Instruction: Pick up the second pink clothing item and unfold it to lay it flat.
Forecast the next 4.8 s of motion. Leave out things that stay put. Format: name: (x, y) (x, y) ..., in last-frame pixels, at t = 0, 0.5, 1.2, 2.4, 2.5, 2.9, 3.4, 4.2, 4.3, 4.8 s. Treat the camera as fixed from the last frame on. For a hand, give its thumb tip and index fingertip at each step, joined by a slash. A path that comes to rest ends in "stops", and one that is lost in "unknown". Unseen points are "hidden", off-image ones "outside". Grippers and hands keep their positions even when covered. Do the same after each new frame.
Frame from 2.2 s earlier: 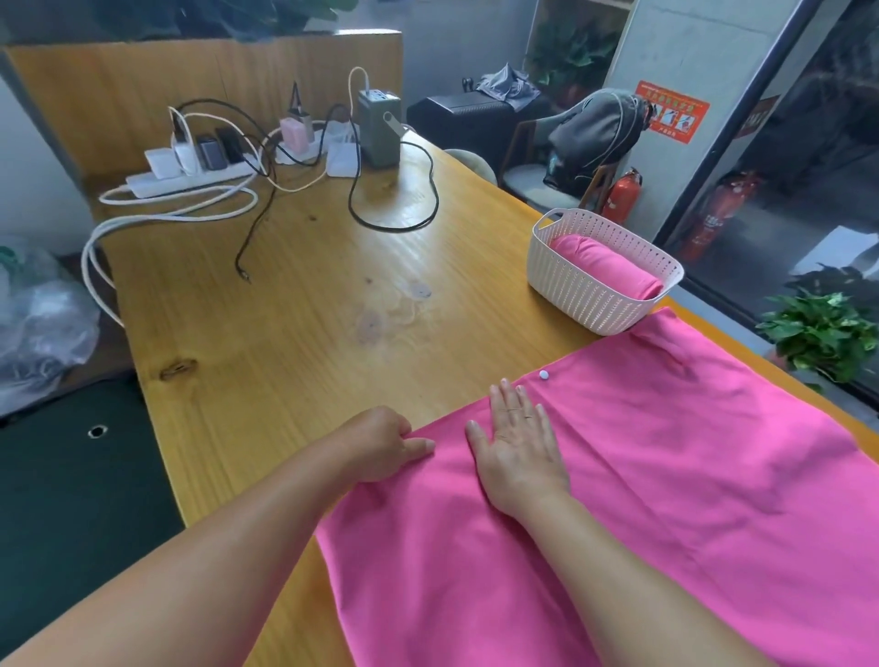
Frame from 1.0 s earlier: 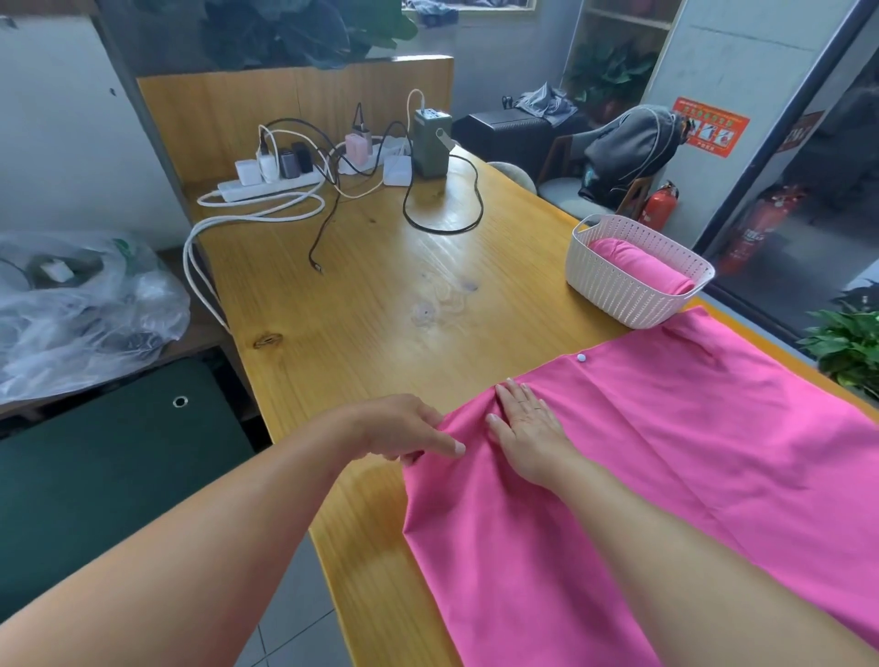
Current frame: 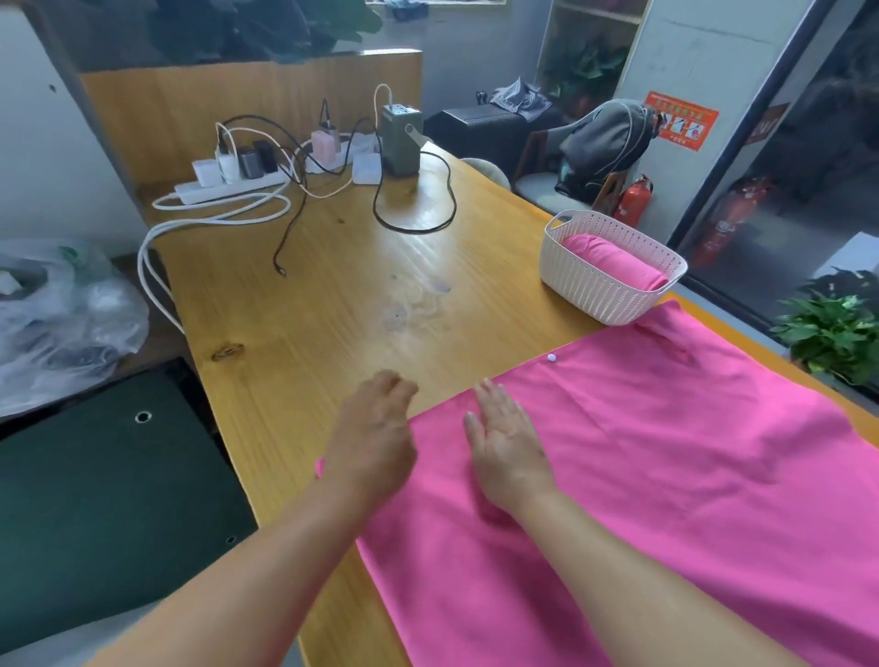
pink cloth with strap loop: (694, 536) (694, 536) (694, 536) (694, 536) (694, 536) (694, 536) (694, 536) (752, 619) (758, 616) outside
left hand: (394, 415)/(408, 385) (469, 471)/(454, 401) (439, 517)/(420, 437) outside outside outside outside outside outside outside
right hand: (468, 407)/(477, 377) (515, 396)/(538, 360) (414, 658)/(436, 592) outside outside outside outside outside outside outside

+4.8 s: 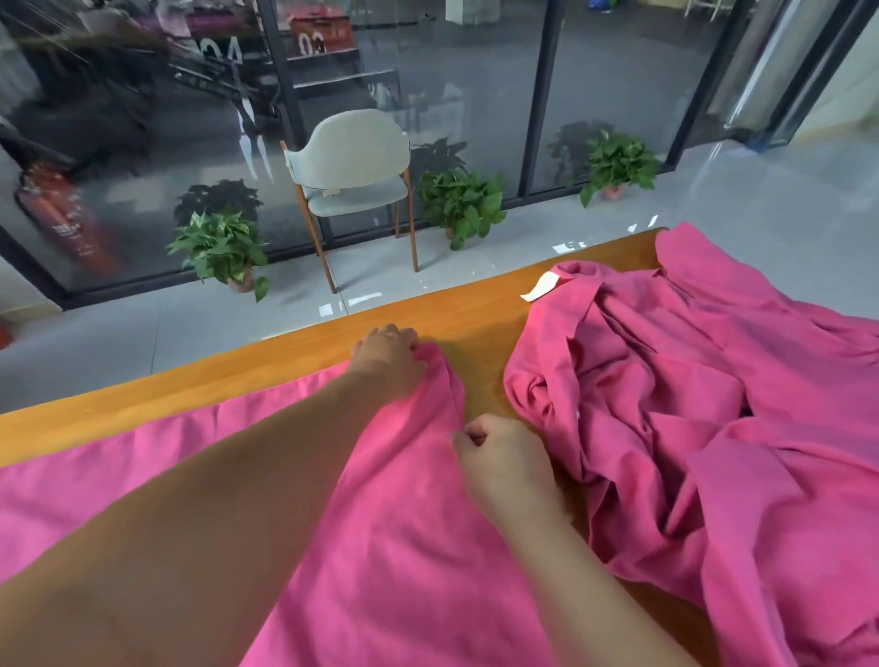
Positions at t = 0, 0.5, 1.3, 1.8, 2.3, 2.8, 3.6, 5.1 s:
pink cloth with strap loop: (261, 605) (306, 588) (296, 575) (284, 573) (287, 568) (296, 570) (312, 569) (185, 655)
left hand: (421, 353)/(418, 346) (423, 351)/(425, 345) (423, 350)/(433, 343) (412, 362)/(422, 356) (421, 342)/(432, 339) (424, 327)/(431, 326) (419, 329)/(428, 335) (502, 493)/(465, 425)
right hand: (456, 430)/(458, 441) (472, 436)/(470, 443) (492, 393)/(471, 376) (449, 353)/(427, 347) (428, 343)/(415, 344) (459, 393)/(463, 405) (459, 422)/(486, 468) (577, 581)/(578, 623)

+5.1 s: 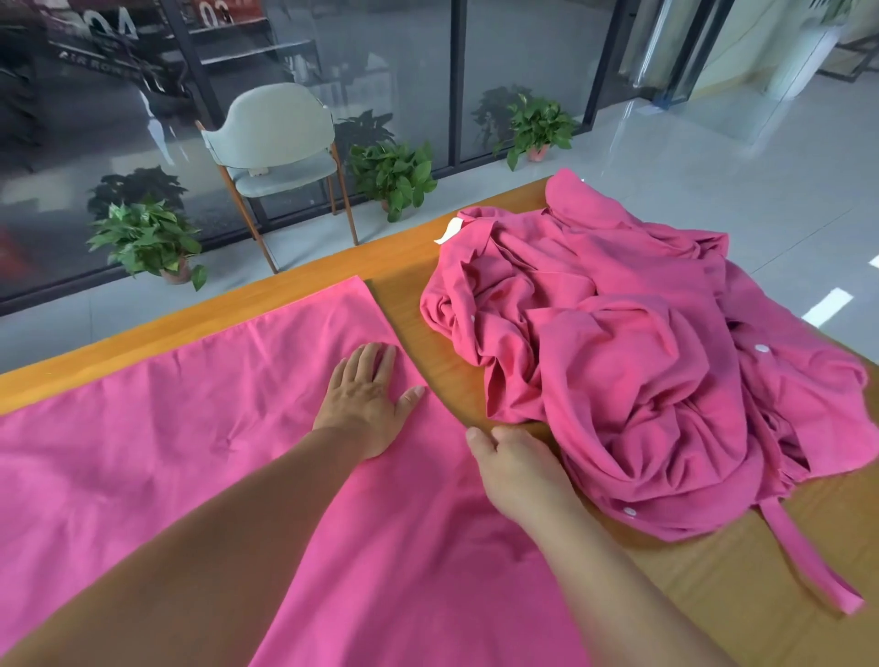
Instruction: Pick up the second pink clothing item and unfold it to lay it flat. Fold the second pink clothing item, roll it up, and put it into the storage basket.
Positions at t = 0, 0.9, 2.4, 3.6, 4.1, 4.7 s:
pink cloth with strap loop: (179, 523) (164, 604) outside outside outside outside
left hand: (419, 384)/(389, 342) (485, 446)/(459, 396) (601, 591)/(524, 507) outside outside outside
right hand: (469, 423)/(476, 456) (512, 517)/(560, 560) outside outside/(559, 619) outside outside

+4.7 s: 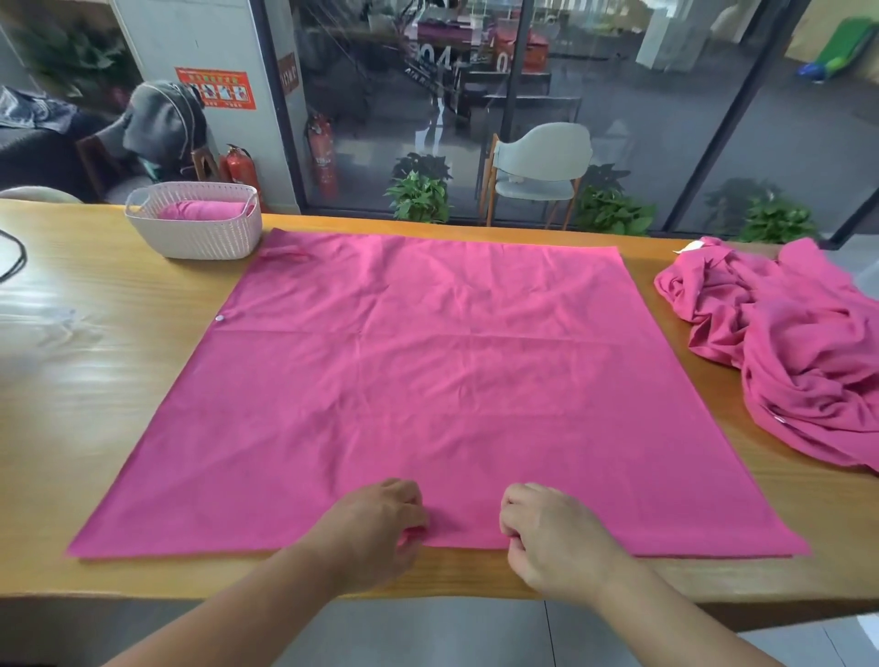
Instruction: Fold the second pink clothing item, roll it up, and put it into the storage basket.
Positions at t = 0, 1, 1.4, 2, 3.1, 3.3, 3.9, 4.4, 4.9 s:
pink cloth with strap loop: (433, 358) (442, 296) (443, 293) (440, 302) (439, 368) (442, 381) (427, 418) (352, 423) (302, 406)
left hand: (422, 532)/(427, 530) (378, 244)/(376, 253) (391, 221)/(387, 230) (394, 228)/(390, 234) (440, 364)/(421, 345) (435, 370)/(418, 346) (411, 395)/(405, 375) (200, 378)/(177, 376) (190, 361)/(180, 357)
right hand: (519, 539)/(513, 544) (509, 240)/(514, 247) (479, 223)/(484, 231) (475, 236)/(485, 241) (462, 354)/(467, 335) (459, 361)/(464, 337) (450, 394)/(461, 374) (223, 327)/(222, 337) (222, 352)/(227, 350)

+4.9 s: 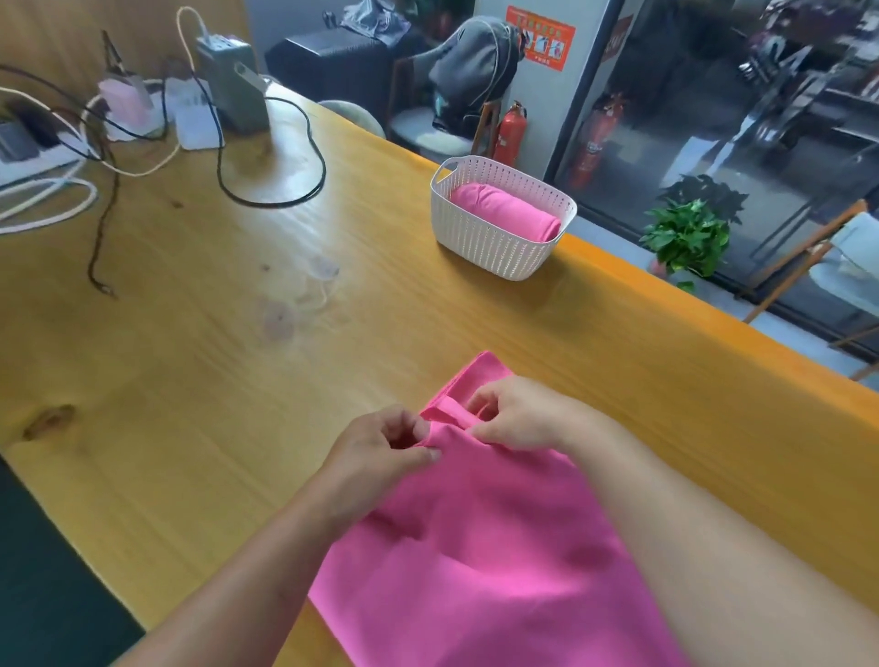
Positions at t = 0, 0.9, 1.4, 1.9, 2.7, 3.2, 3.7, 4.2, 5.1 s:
pink cloth with strap loop: (529, 584) (526, 568) (506, 583) (532, 596) (567, 619) stops
left hand: (437, 458)/(430, 447) (445, 409)/(429, 379) (373, 436)/(346, 473) (335, 463)/(299, 503) (434, 511)/(397, 434) (461, 486)/(433, 417) (553, 481)/(515, 409) (588, 493)/(565, 433) outside
right hand: (463, 432)/(468, 427) (499, 381)/(500, 359) (487, 339)/(498, 353) (470, 340)/(486, 353) (422, 462)/(429, 403) (481, 458)/(487, 400) (608, 476)/(614, 420) (739, 571)/(740, 507) outside

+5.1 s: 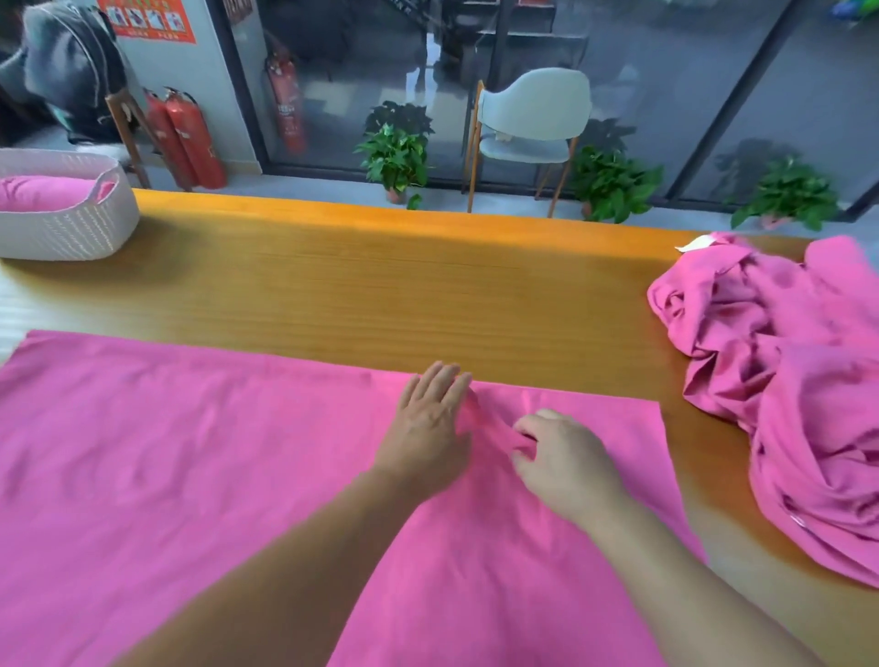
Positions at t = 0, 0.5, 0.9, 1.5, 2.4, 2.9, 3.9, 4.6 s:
pink cloth with strap loop: (309, 502) (331, 510) (337, 512) (352, 505) (336, 503) (338, 494) (325, 500) (325, 500)
left hand: (467, 423)/(469, 364) (507, 447)/(495, 439) (475, 425)/(485, 417) (479, 409)/(480, 401) (503, 408)/(475, 372) (474, 380)/(455, 365) (516, 428)/(478, 380) (503, 525)/(479, 450)
right hand: (513, 448)/(514, 442) (581, 464)/(545, 440) (526, 456)/(515, 451) (549, 423)/(546, 423) (645, 403)/(648, 405) (649, 383)/(653, 390) (580, 498)/(600, 456) (608, 565)/(640, 502)

